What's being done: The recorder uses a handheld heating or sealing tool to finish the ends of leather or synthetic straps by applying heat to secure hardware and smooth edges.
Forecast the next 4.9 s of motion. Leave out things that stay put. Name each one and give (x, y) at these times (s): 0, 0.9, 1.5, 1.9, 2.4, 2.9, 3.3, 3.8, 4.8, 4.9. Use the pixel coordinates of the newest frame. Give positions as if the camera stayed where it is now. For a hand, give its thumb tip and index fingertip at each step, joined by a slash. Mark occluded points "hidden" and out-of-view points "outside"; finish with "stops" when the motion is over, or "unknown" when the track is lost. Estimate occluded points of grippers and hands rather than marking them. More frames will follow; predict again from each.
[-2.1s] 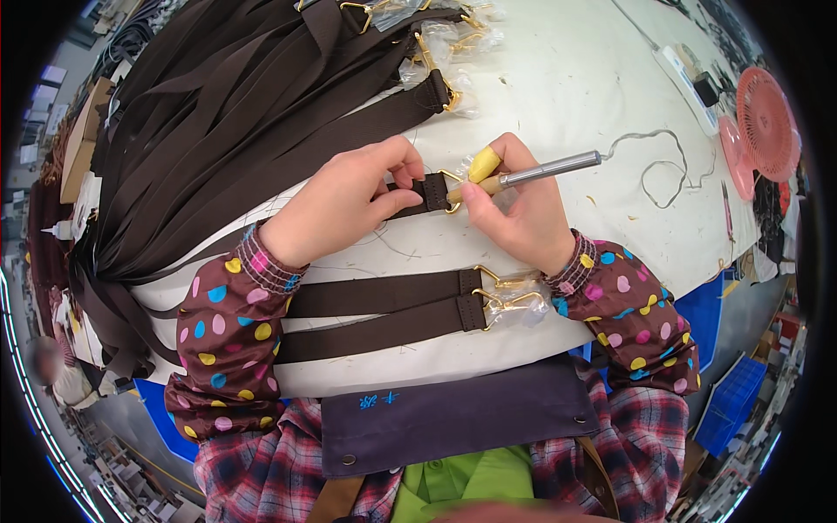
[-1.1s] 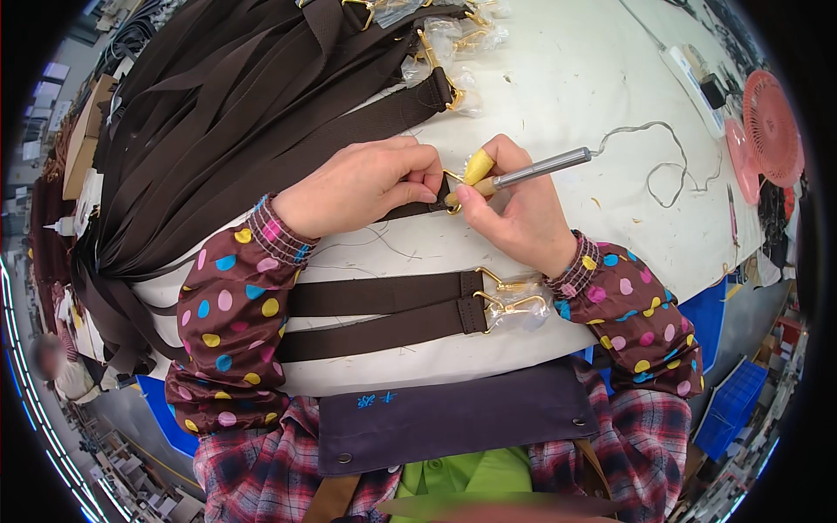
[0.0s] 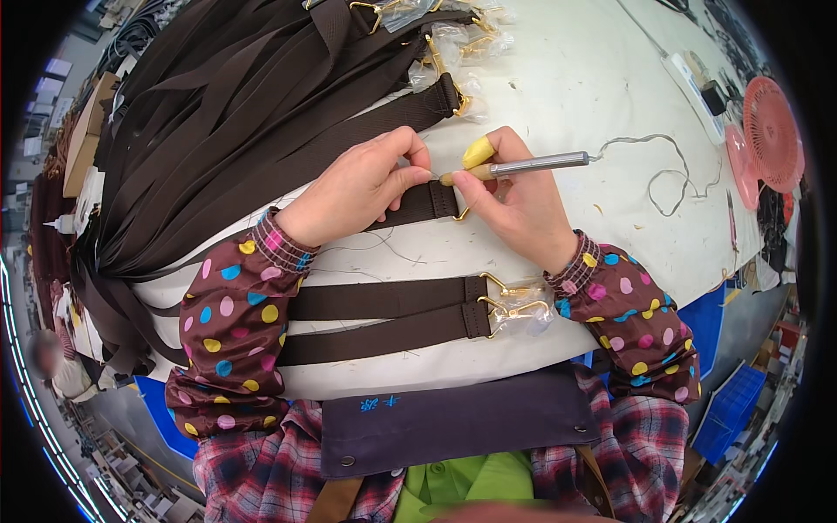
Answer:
corded metal heating pen: (521, 166) (526, 163) (534, 161) (554, 143) (512, 156) (519, 198) (557, 226) (549, 155) (541, 157) (542, 158)
brown strap with gold clasp: (416, 205) (416, 204) (415, 204) (403, 266) stops
brown strap with gold clasp: (405, 112) (405, 112) (405, 112) (405, 112) (435, 166) (433, 194) (459, 189) stops
left hand: (426, 171)/(418, 172) (426, 172)/(414, 167) (423, 176)/(403, 157) (409, 226)/(400, 189) (408, 196)/(432, 146) (413, 223)/(410, 193) (445, 216)/(436, 200) (444, 199)/(432, 191) stops
right hand: (453, 178)/(474, 165) (458, 175)/(480, 159) (471, 160)/(488, 150) (509, 111)/(499, 96) (486, 169)/(481, 133) (487, 197)/(490, 181) (497, 191)/(485, 169) (475, 173)/(497, 169) (469, 180)/(492, 172) (469, 180)/(492, 172)

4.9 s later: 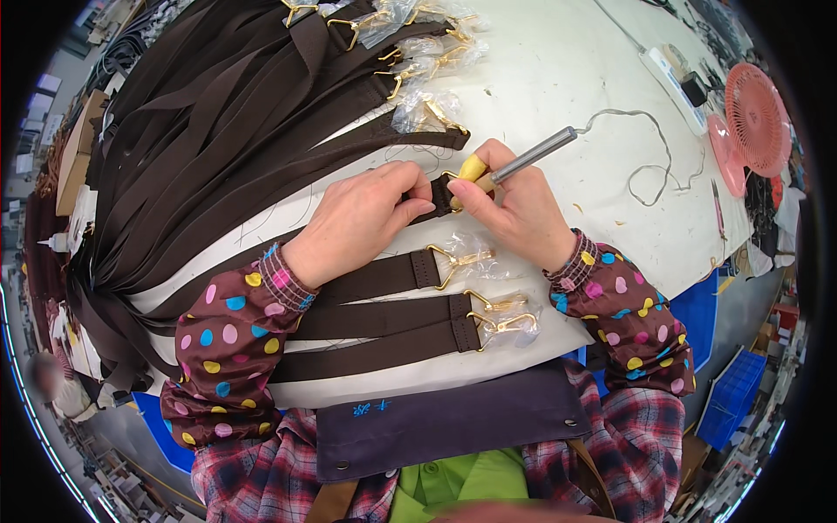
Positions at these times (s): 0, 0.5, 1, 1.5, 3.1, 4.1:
corded metal heating pen: (519, 161) (514, 170) (523, 167) (519, 166) (514, 161) (556, 184)
brown strap with gold clasp: (438, 196) (436, 198) (423, 217) (423, 216) (422, 215) (438, 211)
left hand: (427, 206)/(413, 198) (425, 205)/(412, 196) (420, 193)/(409, 190) (419, 184)/(407, 183) (418, 185)/(411, 178) (401, 228)/(402, 207)
right hand: (448, 187)/(471, 178) (444, 196)/(464, 184) (453, 183)/(471, 173) (451, 182)/(470, 169) (446, 181)/(467, 169) (487, 186)/(502, 177)

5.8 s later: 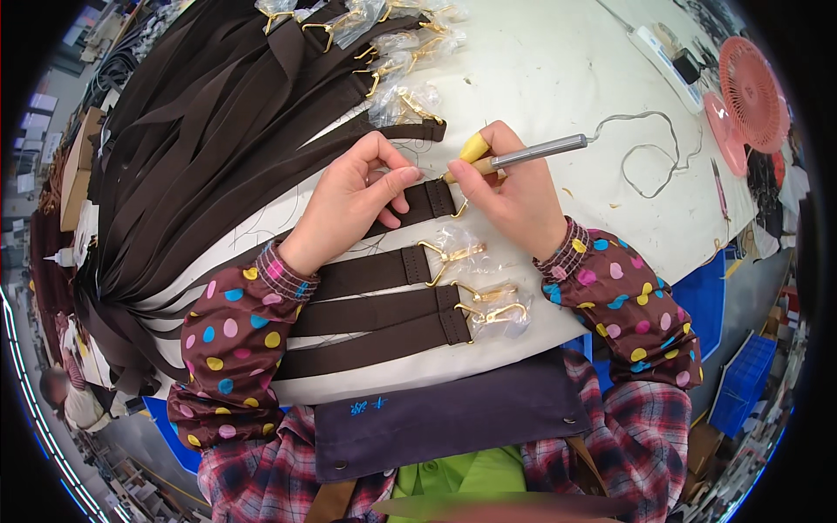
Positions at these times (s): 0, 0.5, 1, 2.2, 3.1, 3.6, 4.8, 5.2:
corded metal heating pen: (518, 157) (513, 155) (528, 158) (520, 161) (509, 155) (508, 155) (548, 186) (467, 172)
brown strap with gold clasp: (421, 203) (422, 200) (427, 201) (415, 213) (415, 206) (416, 205) (400, 287) (400, 287)
brown strap with gold clasp: (364, 133) (364, 133) (364, 133) (364, 133) (364, 133) (364, 133) (414, 142) (398, 216)
left hand: (415, 171)/(404, 175) (412, 167)/(404, 170) (395, 202)/(405, 182) (429, 199)/(425, 188) (424, 173)/(416, 173) (424, 173)/(418, 173) (397, 169)/(394, 142) (379, 222)/(381, 206)
right hand: (451, 165)/(473, 157) (448, 166)/(468, 159) (465, 175)/(479, 174) (451, 187)/(471, 181) (439, 173)/(465, 160) (440, 174)/(466, 161) (507, 168)/(495, 162) (431, 193)/(432, 163)

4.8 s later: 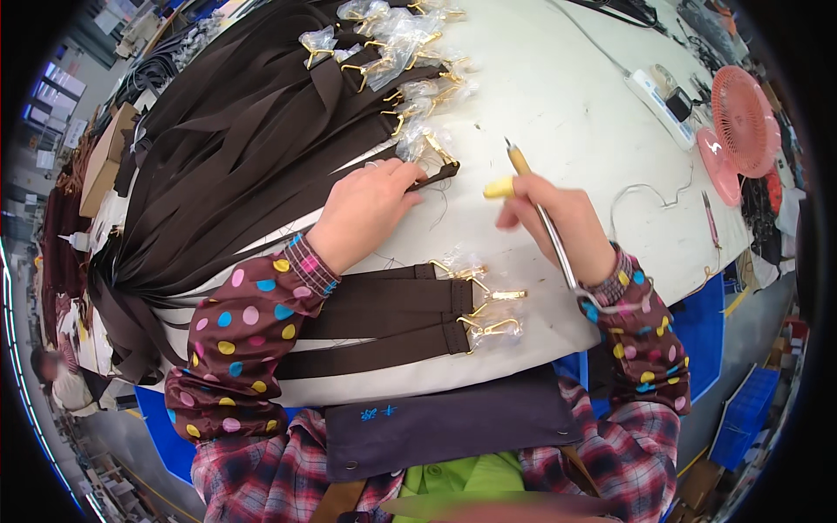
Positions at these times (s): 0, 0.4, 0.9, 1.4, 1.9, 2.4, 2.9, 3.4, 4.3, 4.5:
corded metal heating pen: (544, 220) (475, 207) (483, 214) (486, 203) (489, 205) (501, 184) stops
brown strap with gold clasp: (432, 178) (414, 239) (423, 227) (423, 226) (430, 216) (428, 218) stops
left hand: (415, 202)/(414, 178) (396, 246)/(399, 233) (400, 241)/(408, 214) (429, 240)/(428, 226) (428, 231)/(417, 225) (416, 217)/(405, 216) (417, 217)/(406, 216) unknown
right hand: (509, 204)/(499, 198) (443, 224)/(446, 198) (456, 222)/(459, 201) (461, 217)/(456, 191) (463, 213)/(455, 186) (445, 206)/(453, 199) (442, 208)/(464, 204) stops

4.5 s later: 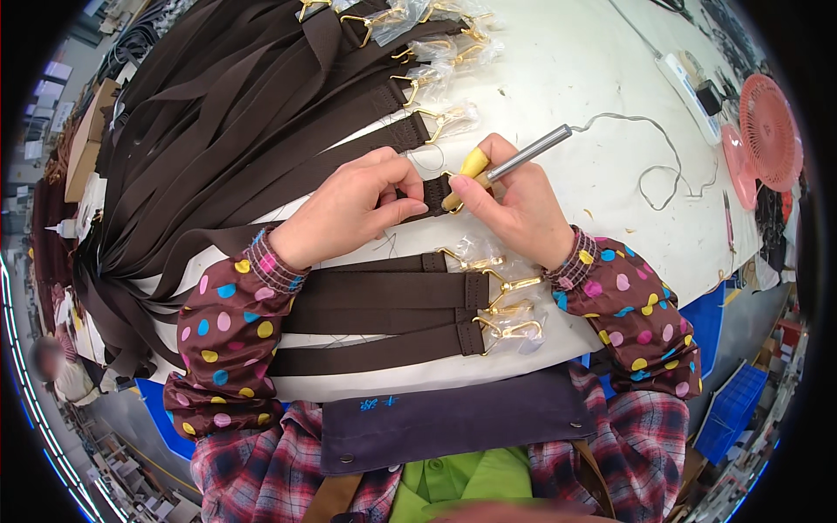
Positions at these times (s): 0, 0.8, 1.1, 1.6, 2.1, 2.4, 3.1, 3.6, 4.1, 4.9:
brown strap with gold clasp: (433, 196) (421, 204) (420, 203) (421, 204) (422, 205) (416, 205) (413, 206) (414, 203) (415, 200) (438, 183)
left hand: (421, 212)/(410, 202) (419, 193)/(407, 190) (415, 172)/(403, 175) (415, 174)/(402, 175) (413, 174)/(401, 177) (403, 177)/(394, 171) (413, 185)/(402, 174) unknown
right hand: (450, 182)/(473, 180) (451, 179)/(470, 174) (450, 164)/(469, 154) (455, 165)/(476, 156) unknown

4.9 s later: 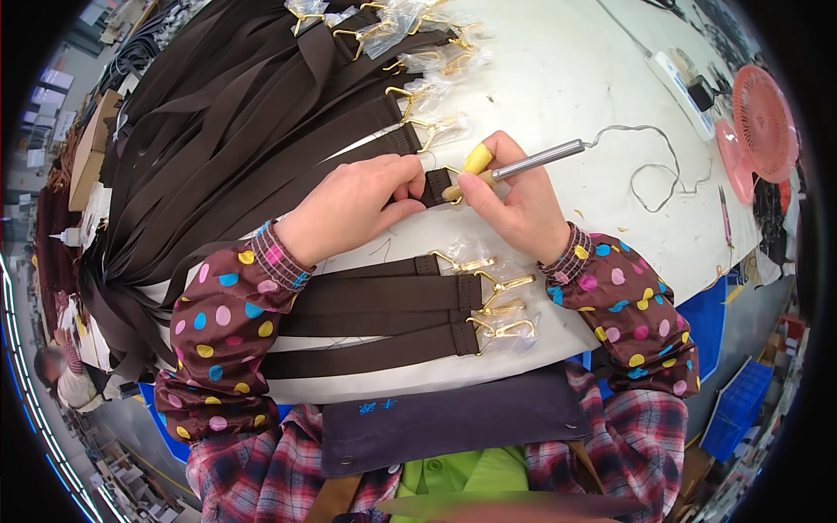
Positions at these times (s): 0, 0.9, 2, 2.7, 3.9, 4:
corded metal heating pen: (519, 166) (521, 159) (512, 149) (535, 153) (520, 161) (518, 159)
left hand: (414, 207)/(409, 191) (413, 188)/(403, 180) (422, 166)/(412, 164) (432, 192)/(439, 176) (429, 174)/(425, 173) (429, 173)/(423, 171)
right hand: (458, 179)/(474, 170) (458, 174)/(476, 161) (456, 160)/(475, 149) (478, 164)/(489, 165) (463, 166)/(479, 162) (460, 168)/(476, 160)

